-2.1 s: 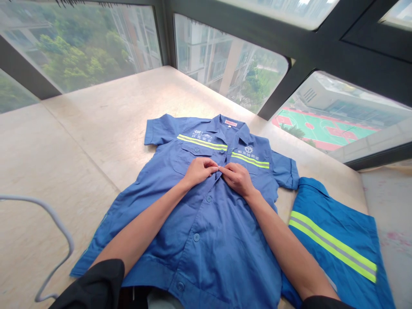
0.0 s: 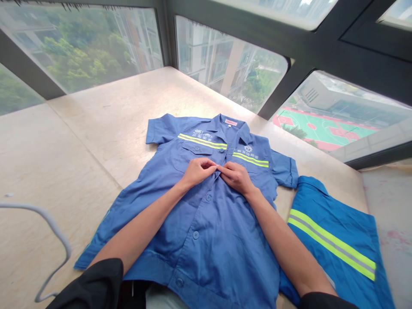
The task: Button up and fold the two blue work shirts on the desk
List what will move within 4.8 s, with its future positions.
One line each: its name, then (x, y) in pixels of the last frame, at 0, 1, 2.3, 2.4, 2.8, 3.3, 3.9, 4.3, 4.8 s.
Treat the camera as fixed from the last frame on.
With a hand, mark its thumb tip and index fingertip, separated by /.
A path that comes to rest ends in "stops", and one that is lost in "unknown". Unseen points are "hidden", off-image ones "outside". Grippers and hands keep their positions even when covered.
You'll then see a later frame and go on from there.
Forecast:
left hand: (217, 168)/(217, 168) (213, 174)/(219, 169) (214, 169)/(214, 165) (214, 169)/(214, 165) (216, 169)/(214, 164) (212, 169)/(214, 167) (211, 169)/(215, 169) (213, 178)/(213, 172) (212, 182)/(217, 177)

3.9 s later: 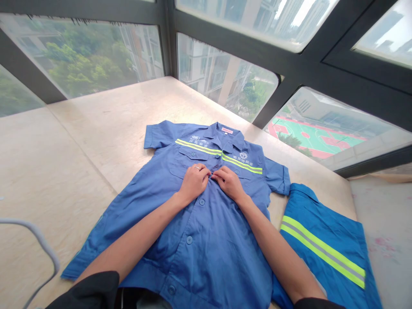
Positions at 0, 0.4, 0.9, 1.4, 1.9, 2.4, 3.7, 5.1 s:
blue short-sleeved work shirt with thin reflective chest stripes: (199, 211) (200, 211) (199, 213) (197, 211) (197, 214) (196, 214) hidden (205, 191)
left hand: (207, 175)/(211, 175) (209, 184)/(209, 178) (208, 188)/(213, 183) (208, 196)/(210, 180) (209, 203)/(210, 182) (209, 202)/(208, 179) unknown
right hand: (212, 176)/(211, 177) (210, 178)/(209, 177) (211, 176)/(210, 177) (217, 191)/(217, 175) (228, 193)/(225, 175) (229, 194)/(225, 176) (228, 196)/(225, 178) (225, 163)/(217, 157)

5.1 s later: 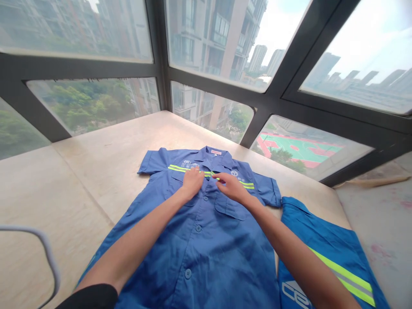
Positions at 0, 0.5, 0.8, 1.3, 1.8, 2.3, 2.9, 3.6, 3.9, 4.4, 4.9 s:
left hand: (203, 178)/(204, 175) (209, 178)/(208, 177) (208, 177)/(208, 177) (210, 175)/(211, 175) (211, 174)/(212, 173) (213, 179)/(212, 176) (208, 178)/(213, 175) (208, 178)/(214, 176) (210, 178)/(214, 177) (208, 177)/(212, 177) (208, 176)/(210, 177)
right hand: (218, 183)/(211, 178) (215, 178)/(211, 179) (214, 176)/(209, 177) (214, 177)/(211, 177) (215, 176)/(211, 174) (214, 177)/(210, 174) (215, 175)/(210, 175) (215, 176)/(211, 176) (214, 176)/(211, 176) (214, 175)/(212, 172) (211, 177)/(212, 180)

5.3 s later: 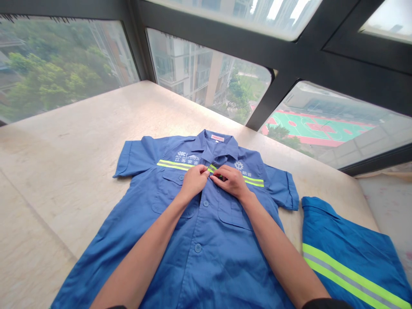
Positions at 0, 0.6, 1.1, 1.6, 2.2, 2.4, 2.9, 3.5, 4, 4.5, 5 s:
left hand: (207, 173)/(210, 175) (209, 174)/(211, 176) (210, 174)/(211, 178) (210, 171)/(209, 174) (207, 171)/(208, 171) (208, 171)/(210, 161) (211, 174)/(214, 159) (212, 174)/(215, 165) (216, 176)/(213, 161) stops
right hand: (212, 177)/(213, 178) (212, 177)/(214, 178) (213, 178)/(215, 179) (212, 177)/(214, 179) (211, 176)/(209, 176) (211, 178)/(210, 180) (215, 170)/(214, 157) (214, 171)/(208, 163) (218, 167)/(216, 160) (223, 163)/(219, 161) (246, 156)/(241, 154)

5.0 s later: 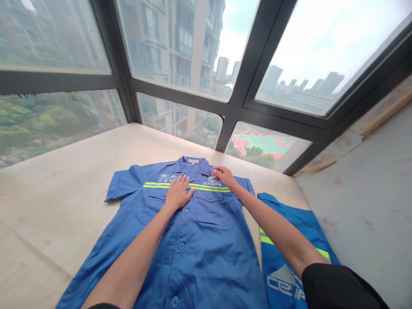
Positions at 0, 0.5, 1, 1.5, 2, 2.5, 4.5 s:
left hand: (194, 189)/(189, 178) (193, 188)/(188, 177) (192, 188)/(187, 178) (192, 187)/(188, 177) (200, 186)/(194, 175) (236, 217)/(235, 198) (217, 162)/(218, 162)
right hand: (215, 171)/(212, 171) (241, 180)/(240, 179) (250, 178)/(250, 178) (256, 179)/(259, 180) (247, 185)/(250, 186) (254, 200)/(258, 194) (225, 213)/(224, 198)

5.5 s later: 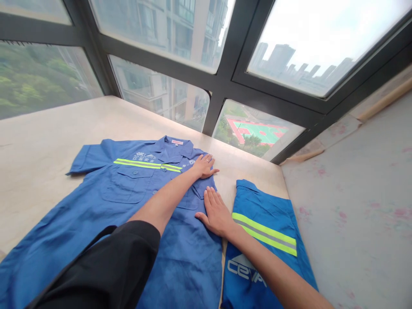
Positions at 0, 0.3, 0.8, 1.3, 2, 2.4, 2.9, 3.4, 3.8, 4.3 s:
blue short-sleeved work shirt with thin reflective chest stripes: (151, 204) (151, 208) (158, 206) (162, 207) (155, 210) (159, 209) stops
left hand: (218, 169)/(215, 160) (208, 166)/(205, 155) (100, 154)/(89, 151) (92, 152)/(90, 152) (120, 174)/(127, 171) (124, 170)/(127, 159) (127, 178)/(129, 164) (100, 196)/(104, 178) (88, 201)/(92, 184) (87, 180)/(90, 172)

